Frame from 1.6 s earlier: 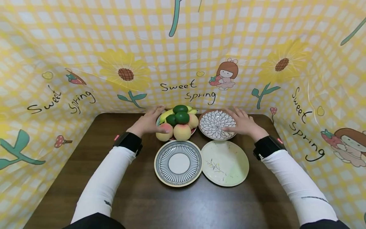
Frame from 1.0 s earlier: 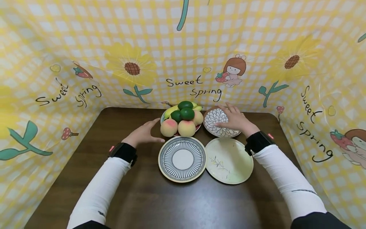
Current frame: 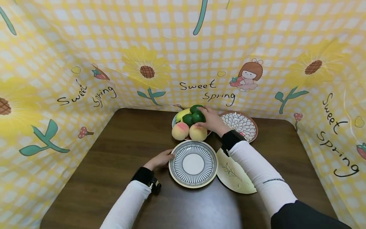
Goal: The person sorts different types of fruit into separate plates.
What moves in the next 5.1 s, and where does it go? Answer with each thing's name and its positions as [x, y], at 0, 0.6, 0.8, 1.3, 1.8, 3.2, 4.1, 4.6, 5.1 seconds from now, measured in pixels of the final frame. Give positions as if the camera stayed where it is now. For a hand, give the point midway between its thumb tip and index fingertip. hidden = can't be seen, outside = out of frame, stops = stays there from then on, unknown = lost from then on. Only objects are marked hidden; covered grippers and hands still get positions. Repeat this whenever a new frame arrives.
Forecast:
green lime: [198, 117] [198, 119] [198, 119] [198, 118] [198, 117] [199, 134] [200, 171] [203, 175] [204, 174]
right hand: [191, 115] [189, 117] [189, 117] [189, 116] [189, 116] [190, 134] [191, 170] [195, 175] [195, 173]

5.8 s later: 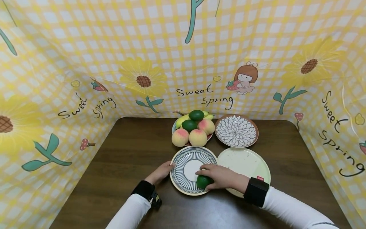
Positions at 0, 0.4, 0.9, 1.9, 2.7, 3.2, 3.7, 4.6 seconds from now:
green lime: [196, 115] [196, 115] [196, 115] [194, 117] [195, 118] [194, 114] [188, 116] [184, 154]
right hand: [195, 180] [193, 163] [189, 130] [186, 119] [187, 117] [186, 114] [180, 117] [176, 155]

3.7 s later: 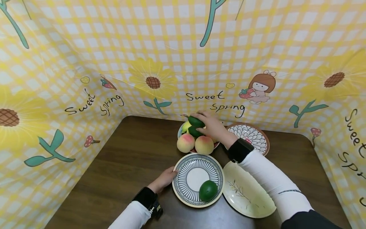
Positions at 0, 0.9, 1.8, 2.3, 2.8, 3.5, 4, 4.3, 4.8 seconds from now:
green lime: [196, 122] [189, 161] [188, 186] [188, 190] stops
right hand: [188, 122] [181, 162] [180, 186] [179, 190] [179, 190] [177, 177] [181, 137] [184, 129] [186, 128]

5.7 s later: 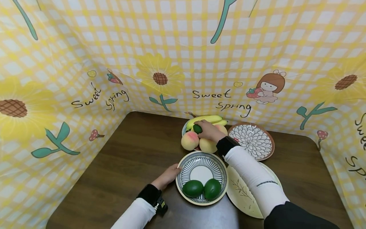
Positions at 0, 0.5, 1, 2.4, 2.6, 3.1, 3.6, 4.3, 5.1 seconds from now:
green lime: [198, 128] [198, 124] [196, 123] [212, 167] [213, 170] stops
right hand: [191, 128] [190, 123] [187, 122] [204, 166] [205, 170] [206, 169] [206, 170] [209, 157] [199, 143]

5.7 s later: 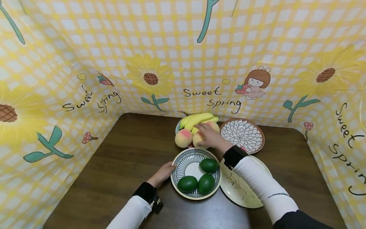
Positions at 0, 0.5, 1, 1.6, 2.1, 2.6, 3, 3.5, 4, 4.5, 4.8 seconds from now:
yellow-pink peach: [200, 140] [200, 140] [200, 140] [200, 140] [200, 140] [200, 140] [200, 140] [203, 140] [202, 141] [205, 140] [213, 139]
left hand: [171, 163] [172, 162] [173, 161] [174, 162] [172, 162] [172, 141] [193, 130] [203, 136] [203, 139] [204, 138] [211, 138]
right hand: [190, 135] [217, 140] [252, 163] [266, 176] stops

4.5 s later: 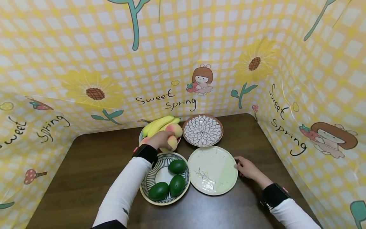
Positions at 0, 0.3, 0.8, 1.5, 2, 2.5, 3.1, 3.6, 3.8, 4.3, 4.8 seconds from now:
yellow-pink peach: [170, 143] [176, 140] [199, 143] [225, 157] [227, 159] [224, 156] stops
left hand: [168, 141] [174, 140] [196, 143] [222, 156] [223, 158] [225, 155] [153, 132] [150, 141] stops

